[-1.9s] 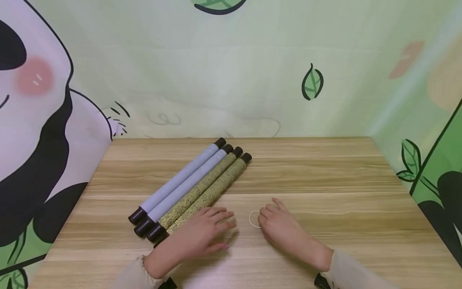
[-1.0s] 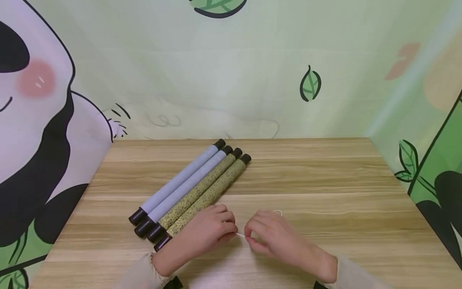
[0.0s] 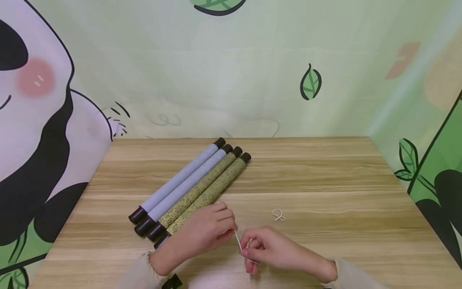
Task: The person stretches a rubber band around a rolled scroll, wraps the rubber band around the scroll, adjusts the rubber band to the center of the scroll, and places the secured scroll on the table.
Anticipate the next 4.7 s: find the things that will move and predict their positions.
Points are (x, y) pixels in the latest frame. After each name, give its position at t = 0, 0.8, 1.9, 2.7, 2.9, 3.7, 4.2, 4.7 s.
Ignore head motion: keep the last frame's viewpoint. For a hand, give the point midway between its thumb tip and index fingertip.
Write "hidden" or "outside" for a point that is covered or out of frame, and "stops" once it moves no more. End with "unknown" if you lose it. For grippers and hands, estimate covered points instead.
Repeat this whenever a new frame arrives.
gold patterned rolled scroll: (202, 194) (202, 194) (202, 194) (202, 193) (202, 193) (207, 200) (208, 202) (212, 206)
white rubber band: (240, 242) (250, 236) (253, 251) (256, 247) (256, 247) (255, 245) (257, 245) (261, 232)
left hand: (232, 223) (248, 256) (249, 253) (204, 195) (200, 197) (200, 208) (203, 209) (204, 211)
right hand: (238, 245) (240, 229) (246, 252) (246, 244) (246, 244) (245, 243) (246, 243) (249, 232)

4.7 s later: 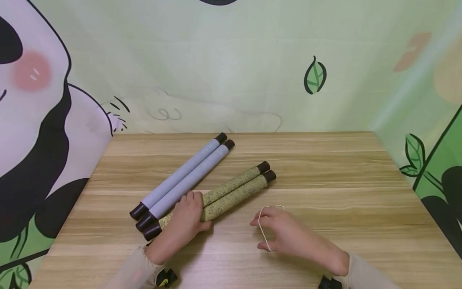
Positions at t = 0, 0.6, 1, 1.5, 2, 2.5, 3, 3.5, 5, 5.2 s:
gold patterned rolled scroll: (214, 203) (213, 207) (217, 209) (222, 216) (221, 217) (220, 217) (220, 217) (219, 213) (215, 206) (214, 206)
white rubber band: (263, 229) (279, 203) (290, 193) (290, 194) (290, 203) (288, 204) (289, 206) (283, 205) (279, 205) (288, 204)
right hand: (251, 229) (262, 202) (268, 188) (267, 186) (267, 194) (266, 194) (270, 196) (274, 192) (259, 211) (268, 197)

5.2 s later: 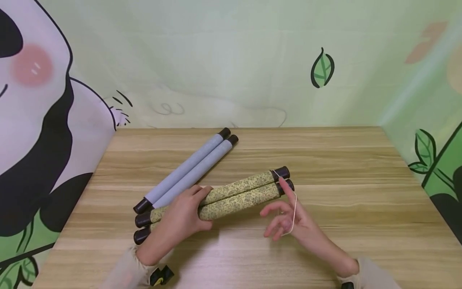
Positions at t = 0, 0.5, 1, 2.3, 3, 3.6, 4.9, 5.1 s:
gold patterned rolled scroll: (218, 202) (219, 203) (217, 204) (212, 208) (218, 209) (219, 217) (224, 217) (223, 215)
white rubber band: (293, 201) (294, 204) (296, 197) (298, 205) (296, 213) (297, 226) (295, 227) (293, 221)
right hand: (273, 194) (275, 197) (286, 185) (288, 187) (283, 189) (273, 209) (278, 209) (280, 200)

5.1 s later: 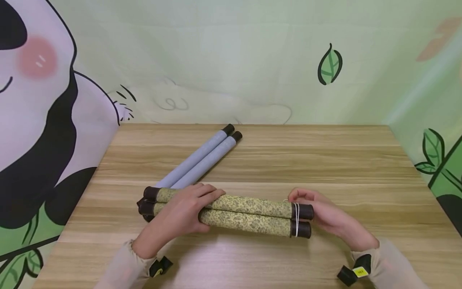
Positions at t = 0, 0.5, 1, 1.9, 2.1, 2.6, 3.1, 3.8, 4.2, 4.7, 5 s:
gold patterned rolled scroll: (227, 212) (223, 210) (221, 214) (219, 215) (219, 216) (224, 215) (224, 211) (223, 206) (221, 203) (227, 208) (230, 221)
white rubber band: (297, 220) (293, 214) (291, 219) (291, 218) (292, 220) (294, 218) (289, 213) (286, 208) (286, 205) (294, 208) (299, 226)
right hand: (284, 199) (290, 203) (281, 209) (282, 195) (278, 197) (278, 195) (274, 199) (274, 193) (285, 188) (277, 193) (279, 187)

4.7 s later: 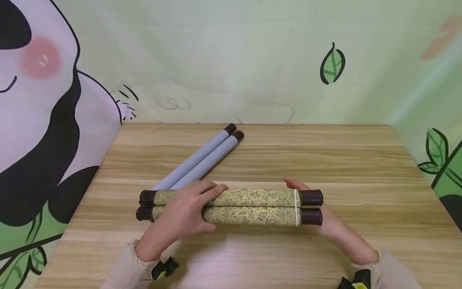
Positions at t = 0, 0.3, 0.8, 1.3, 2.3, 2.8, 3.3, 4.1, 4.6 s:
gold patterned rolled scroll: (230, 206) (232, 220) (229, 215) (228, 214) (238, 215) (232, 211) (237, 210) (244, 216) (238, 211)
white rubber band: (297, 207) (301, 225) (294, 219) (289, 217) (288, 217) (287, 217) (286, 216) (286, 228) (280, 214)
left hand: (220, 202) (223, 210) (224, 207) (222, 207) (228, 209) (224, 205) (228, 205) stops
right hand: (279, 192) (281, 186) (279, 196) (278, 204) (267, 213) (272, 208) (272, 207) (262, 212) (269, 207)

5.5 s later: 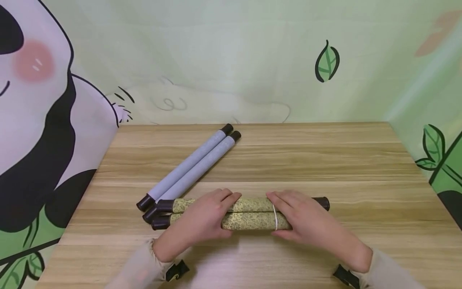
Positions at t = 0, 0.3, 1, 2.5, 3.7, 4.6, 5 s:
gold patterned rolled scroll: (243, 214) (255, 221) (250, 216) (256, 217) (258, 222) (258, 226) (258, 227)
white rubber band: (275, 216) (273, 218) (270, 223) (262, 217) (258, 222) (259, 226) (259, 227)
left hand: (234, 206) (245, 208) (242, 204) (246, 203) (248, 216) (250, 220) (251, 212)
right hand: (264, 208) (252, 215) (255, 211) (256, 211) (263, 215) (263, 219) (267, 203)

